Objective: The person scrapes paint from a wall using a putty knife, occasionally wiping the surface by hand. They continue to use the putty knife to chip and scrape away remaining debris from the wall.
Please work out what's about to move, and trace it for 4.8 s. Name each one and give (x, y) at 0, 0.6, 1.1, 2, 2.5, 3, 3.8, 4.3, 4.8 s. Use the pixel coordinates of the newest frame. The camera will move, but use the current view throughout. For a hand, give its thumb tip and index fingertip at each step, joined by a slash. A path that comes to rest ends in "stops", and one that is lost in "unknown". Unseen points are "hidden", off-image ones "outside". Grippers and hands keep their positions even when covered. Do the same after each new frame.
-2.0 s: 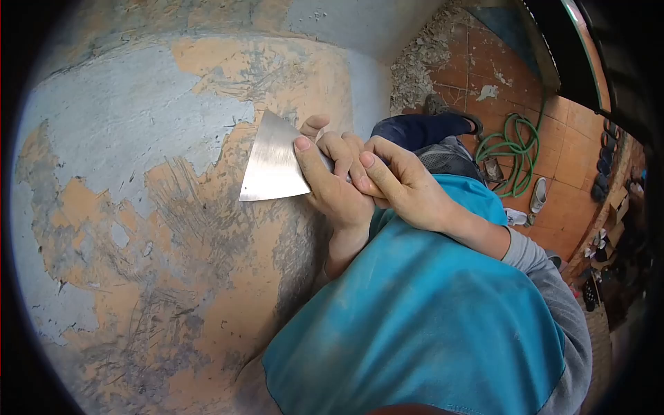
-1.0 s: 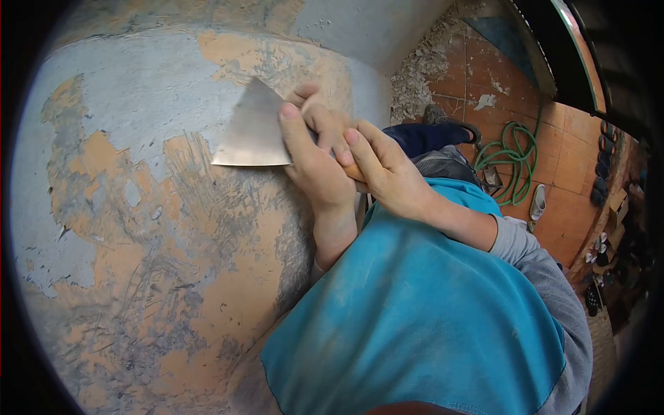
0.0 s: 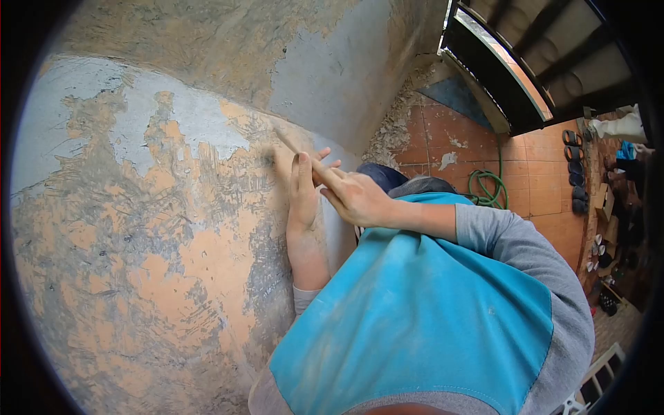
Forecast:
metal putty knife with orange handle: (297, 151) (275, 144) (291, 175) (292, 155) (298, 148) (296, 145) (301, 137) (259, 219) (244, 324)
left hand: (301, 153)/(317, 143) (282, 180)/(282, 173) (302, 176)/(315, 173) (279, 180)/(300, 165) (274, 175)/(299, 148) (282, 181)/(288, 162) (287, 156)/(295, 146) (244, 219)/(275, 218) (240, 358)/(254, 325)
right hand: (324, 192)/(311, 161) (302, 185)/(290, 151) (313, 216)/(307, 182) (296, 196)/(293, 192) (297, 187)/(300, 182) (304, 177)/(310, 172) (316, 158)/(316, 163) (306, 277)/(308, 274) (316, 333)/(304, 351)

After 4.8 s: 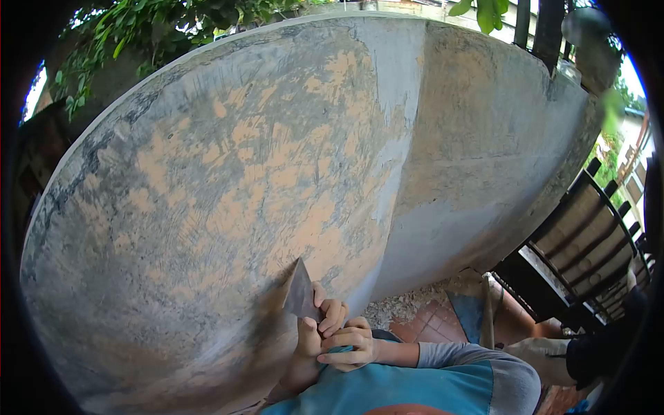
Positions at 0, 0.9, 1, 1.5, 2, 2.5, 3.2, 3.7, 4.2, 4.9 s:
metal putty knife with orange handle: (305, 301) (285, 389) (269, 402) outside outside outside (145, 408) (132, 393) (116, 394) (180, 406)
left hand: (299, 314)/(320, 307) (260, 403)/(247, 382) outside/(245, 405) unknown
right hand: (327, 355)/(318, 357) (316, 382)/(305, 375) (299, 392)/(286, 387) outside outside outside outside/(140, 400) (141, 408)/(137, 391) outside/(128, 402) outside

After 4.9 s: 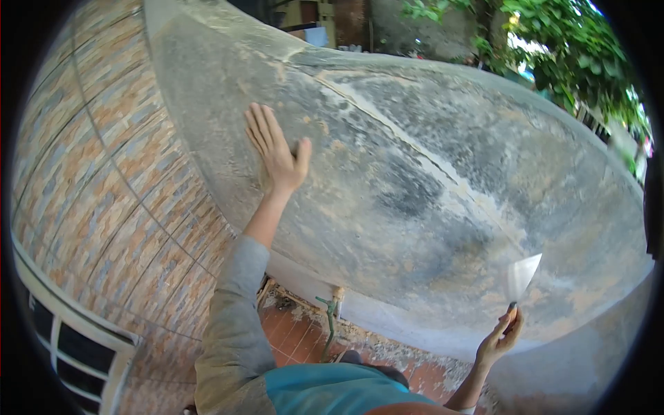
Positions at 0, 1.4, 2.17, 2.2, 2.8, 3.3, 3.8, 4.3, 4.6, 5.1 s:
metal putty knife with orange handle: (519, 284) (467, 191) (563, 404) (565, 404) (607, 350) (624, 303) (623, 301) (624, 302) (632, 295) (633, 294)
left hand: (309, 139)/(265, 105) (280, 140)/(252, 128) (575, 281)/(579, 251) (578, 280)/(581, 250) (604, 341)/(599, 347) (624, 307)/(623, 306) (624, 307)/(620, 305) (627, 297)/(626, 305) (634, 291)/(632, 302) (637, 290)/(634, 300)
right hand: (508, 315)/(512, 307) (464, 229)/(462, 221) outside/(556, 410) outside/(557, 413) (595, 369)/(604, 362) (619, 318)/(625, 311) (618, 315)/(623, 309) (618, 322)/(623, 313) unknown

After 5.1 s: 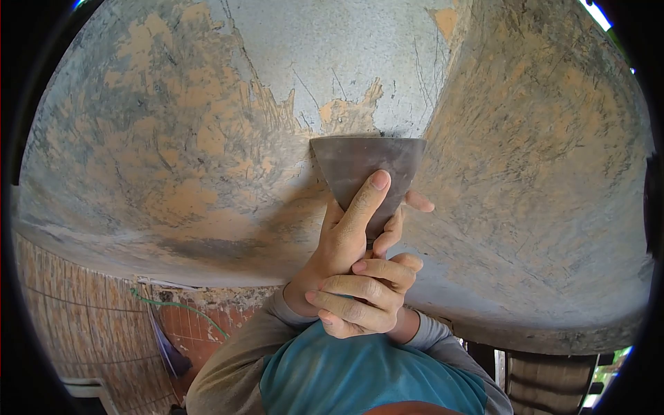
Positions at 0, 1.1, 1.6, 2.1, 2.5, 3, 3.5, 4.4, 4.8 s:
metal putty knife with orange handle: (368, 192) (354, 171) (362, 173) (368, 183) (370, 189) (373, 182) (369, 169) (377, 158) (371, 171)
left hand: (380, 177)/(408, 204) (363, 158)/(396, 171) (377, 161)/(402, 179) (379, 172)/(399, 189) (378, 174)/(401, 188) (384, 178)/(406, 188) (379, 160)/(405, 181) (390, 142)/(415, 174) (383, 136)/(413, 170)
right hand: (315, 307)/(312, 293) (293, 291)/(300, 275) (311, 294)/(313, 286) (317, 289)/(320, 282) (311, 288)/(319, 285) (321, 286)/(328, 285) (312, 283)/(324, 284) (311, 286)/(326, 288) (325, 279)/(335, 288)

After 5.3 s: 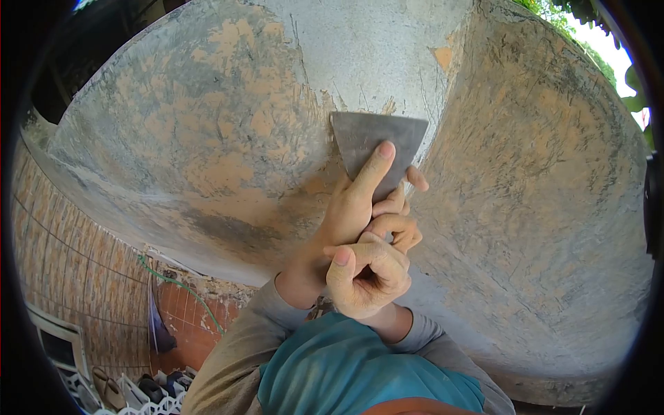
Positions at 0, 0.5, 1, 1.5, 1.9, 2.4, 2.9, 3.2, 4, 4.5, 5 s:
metal putty knife with orange handle: (373, 163) (366, 139) (360, 135) (368, 136) (356, 134) (341, 109) (330, 210) (317, 215) (276, 208) (287, 198) (295, 202)
left hand: (386, 138)/(414, 178) (378, 121)/(415, 170) (362, 121)/(405, 166) (375, 132)/(408, 176) (362, 139)/(403, 178) (344, 121)/(396, 153) (321, 226)/(364, 216) (306, 197)/(352, 217) (234, 194)/(292, 216) (242, 184)/(294, 216) (257, 219)/(307, 216)
right hand: (330, 240)/(332, 251) (321, 224)/(327, 241) (320, 225)/(319, 239) (315, 220)/(313, 235) (301, 232)/(298, 250) (298, 208)/(297, 227) (283, 301)/(289, 300) (278, 289)/(287, 291) (230, 268)/(237, 271) (241, 253)/(246, 260) (258, 257)/(257, 270)

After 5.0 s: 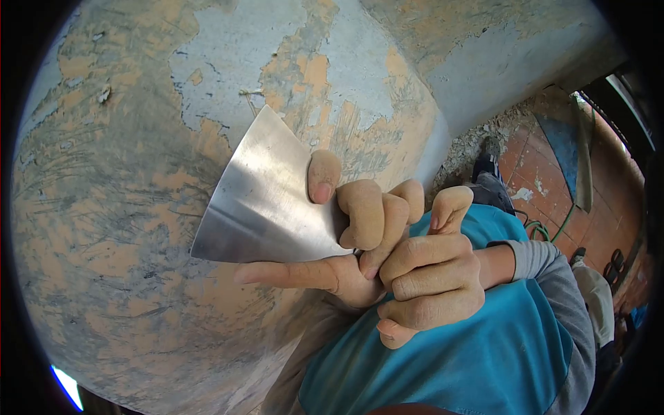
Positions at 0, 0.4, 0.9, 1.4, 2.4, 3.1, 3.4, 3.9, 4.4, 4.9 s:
metal putty knife with orange handle: (287, 205) (270, 181) (267, 163) (274, 153) (302, 143) (289, 148) (283, 152) (269, 116) (283, 150) (359, 204)
left hand: (298, 296)/(323, 189) (282, 304)/(313, 183) (309, 316)/(284, 137) (223, 226)/(324, 66) (299, 187)/(316, 84) (342, 259)/(273, 92) (367, 256)/(256, 102) (299, 206)/(231, 59) (360, 242)/(258, 117) (314, 226)/(378, 194)
right hand: (370, 318)/(392, 312) (364, 302)/(389, 297) (349, 305)/(388, 302) (373, 296)/(405, 293) (412, 267)/(444, 275) (433, 293)/(461, 296) (421, 267)/(451, 285) (403, 244)/(426, 250) (420, 260)/(443, 269) (448, 230)/(466, 241)

